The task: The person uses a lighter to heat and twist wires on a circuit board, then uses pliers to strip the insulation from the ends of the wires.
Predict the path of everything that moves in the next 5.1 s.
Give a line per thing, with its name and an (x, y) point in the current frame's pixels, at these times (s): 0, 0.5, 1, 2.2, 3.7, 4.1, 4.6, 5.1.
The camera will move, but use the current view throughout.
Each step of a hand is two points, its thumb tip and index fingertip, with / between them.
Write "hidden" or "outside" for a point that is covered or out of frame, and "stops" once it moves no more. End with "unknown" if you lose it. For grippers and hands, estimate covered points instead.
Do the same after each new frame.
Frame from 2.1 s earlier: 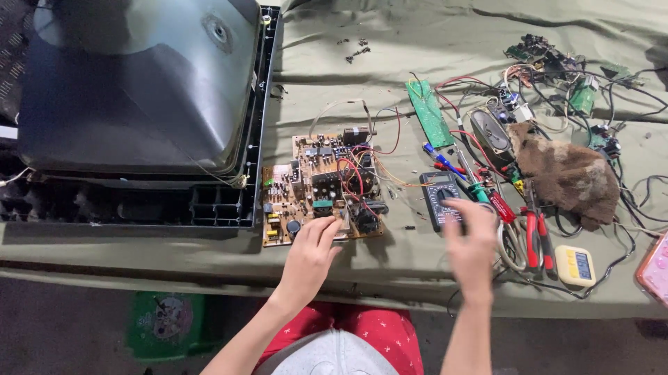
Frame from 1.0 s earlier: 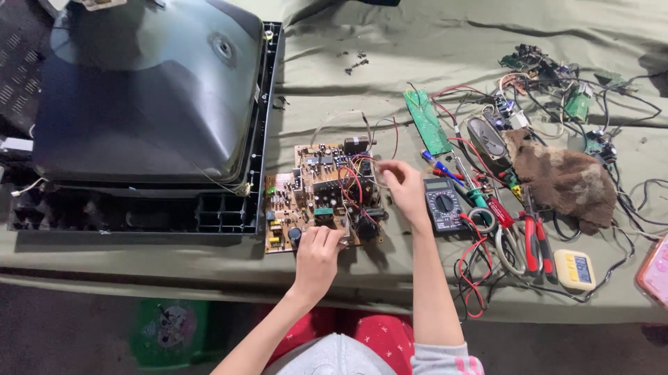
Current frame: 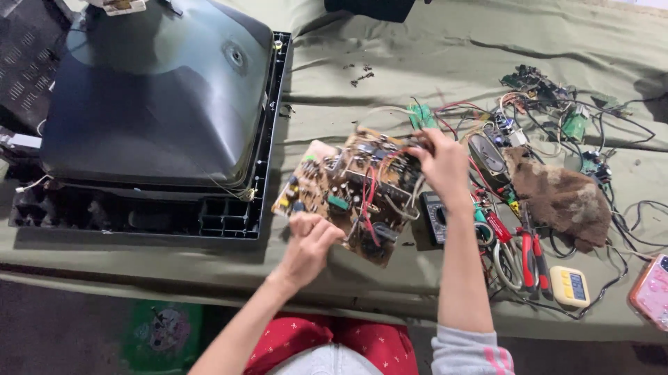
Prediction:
brown circuit board: (353, 195) (347, 208) stops
bunch of thin coloured wires: (390, 185) (390, 185) (394, 240) (318, 277) (316, 280) (314, 284) (298, 289) (301, 294)
left hand: (334, 231)/(341, 234) (300, 191)/(293, 198) (280, 190)/(295, 181) (316, 315)/(340, 305) (304, 339)/(309, 327) (286, 335)/(307, 326) (301, 357)/(321, 354) (305, 364)/(325, 365)
right hand: (406, 149)/(413, 137) (399, 232)/(414, 213) (413, 249)/(424, 234) outside/(328, 353) (407, 302)/(391, 298) (354, 285)/(347, 274) (390, 326)/(387, 331) (352, 282)/(350, 277)

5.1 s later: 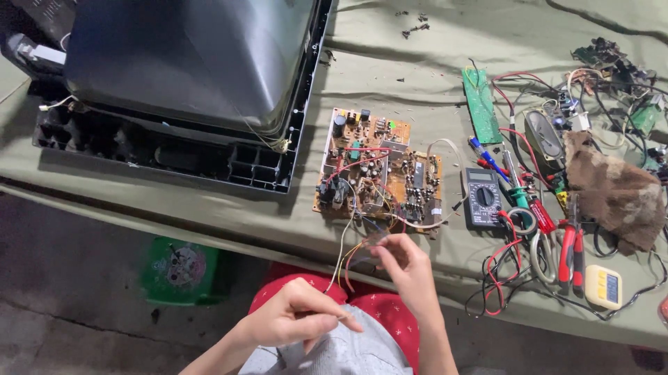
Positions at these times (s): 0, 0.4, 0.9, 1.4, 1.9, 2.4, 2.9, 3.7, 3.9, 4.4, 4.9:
bunch of thin coloured wires: (350, 256) (352, 259) (345, 254) (341, 245) (343, 258) (333, 249) (354, 251) (337, 249) (337, 249) (343, 248) (351, 250)
left hand: (332, 327)/(353, 331) (354, 356)/(383, 363) (284, 307)/(306, 306) (248, 287)/(266, 290) (271, 299)/(288, 308) (181, 243)/(196, 235) (186, 245)/(199, 235) (237, 264)/(256, 259) (252, 271)/(273, 270) (235, 263)/(257, 258) (201, 262)/(219, 253)
right hand: (380, 253)/(378, 247) (379, 240)/(384, 226) (339, 278)/(331, 273) (337, 277)/(327, 260) (332, 291)/(324, 273) (408, 303)/(390, 282) (490, 304)/(488, 293) (361, 225)/(365, 205) (358, 218)/(361, 202) (388, 224)/(398, 223) (422, 262)/(421, 277)

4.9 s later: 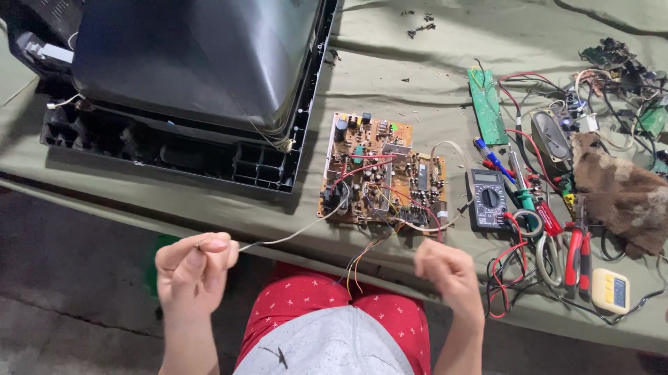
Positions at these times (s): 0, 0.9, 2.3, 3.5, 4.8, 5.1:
bunch of thin coloured wires: (356, 248) (357, 256) (399, 263) (414, 269) (391, 238) (390, 242)
left hand: (206, 259)/(223, 250) (301, 281)/(307, 275) (348, 276)/(364, 256) (393, 257)/(409, 246) (270, 267)/(278, 262) (299, 269)/(319, 260)
right hand: (427, 260)/(426, 276) (372, 257)/(372, 236) (421, 295)/(423, 287) (420, 289)/(423, 274) (492, 255)/(485, 246) (490, 255)/(481, 245)

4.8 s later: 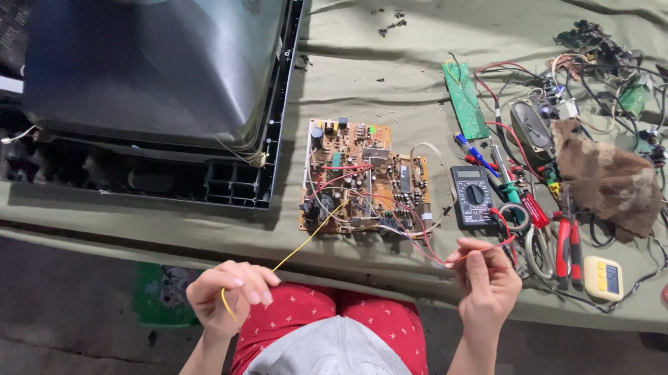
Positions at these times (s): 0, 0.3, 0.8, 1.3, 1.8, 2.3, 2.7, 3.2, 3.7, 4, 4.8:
bunch of thin coloured wires: (365, 245) (367, 248) (368, 255) (379, 263) (366, 260) (353, 254) (344, 244) (311, 258) (305, 256) (319, 250) (352, 260)
left hand: (238, 289)/(244, 283) (274, 285)/(295, 273) (298, 301)/(304, 312) (376, 343)/(378, 331) (338, 340)/(340, 334) (290, 330)/(299, 329) (221, 316)/(231, 323) (274, 289)/(285, 285) (264, 283)/(273, 270) (239, 281)/(245, 269) (338, 335)/(343, 330)
right hand: (472, 253)/(464, 244) (470, 253)/(461, 243) (463, 305)/(456, 294) (403, 348)/(396, 338) (468, 302)/(458, 286) (480, 282)/(472, 268) (494, 264)/(499, 240) (481, 259)/(520, 246) (330, 246)/(324, 228) (438, 292)/(413, 264) (426, 298)/(413, 274)

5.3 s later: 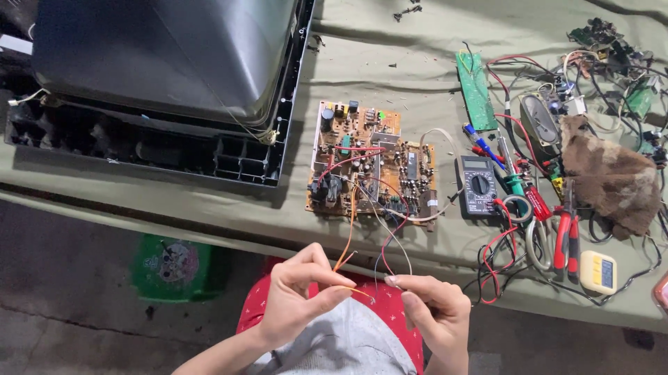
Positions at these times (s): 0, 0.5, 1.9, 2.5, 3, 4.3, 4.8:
bunch of thin coloured wires: (368, 250) (371, 245) (372, 243) (372, 239) stops
left hand: (349, 295)/(350, 289) (365, 286)/(360, 280) (362, 294)/(373, 288) (361, 296)/(377, 287) (355, 297)/(375, 289) (362, 280)/(364, 268) (344, 269)/(346, 272)
right hand: (405, 298)/(395, 282) (375, 297)/(375, 277) (379, 296)/(380, 289) (383, 296)/(376, 288) (380, 291)/(374, 287) (365, 282)/(388, 275) (356, 284)/(357, 275)

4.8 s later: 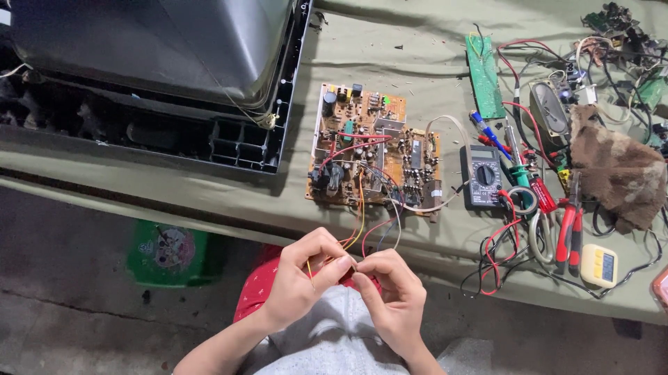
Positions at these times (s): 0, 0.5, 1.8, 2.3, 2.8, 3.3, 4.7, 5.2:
bunch of thin coloured wires: (369, 231) (373, 228) (376, 234) (370, 234) (382, 236) (373, 230) (366, 222) (367, 223)
red-handled pliers: (572, 222) (572, 222) (573, 234) (569, 233) (584, 233) (465, 260) (379, 288) (377, 294)
left hand: (345, 265)/(347, 269) (355, 267)/(366, 261) (344, 249)/(351, 228) (344, 250)/(355, 243) (347, 264)/(367, 254) (355, 265)/(370, 248) (345, 281)/(352, 272) (343, 283)/(349, 276)
right hand: (356, 280)/(357, 271) (366, 279)/(372, 270) (580, 248)/(588, 245) (571, 243)/(590, 240) (579, 245)/(577, 253) (473, 290)/(453, 245) (361, 316)/(352, 296) (365, 312)/(368, 300)

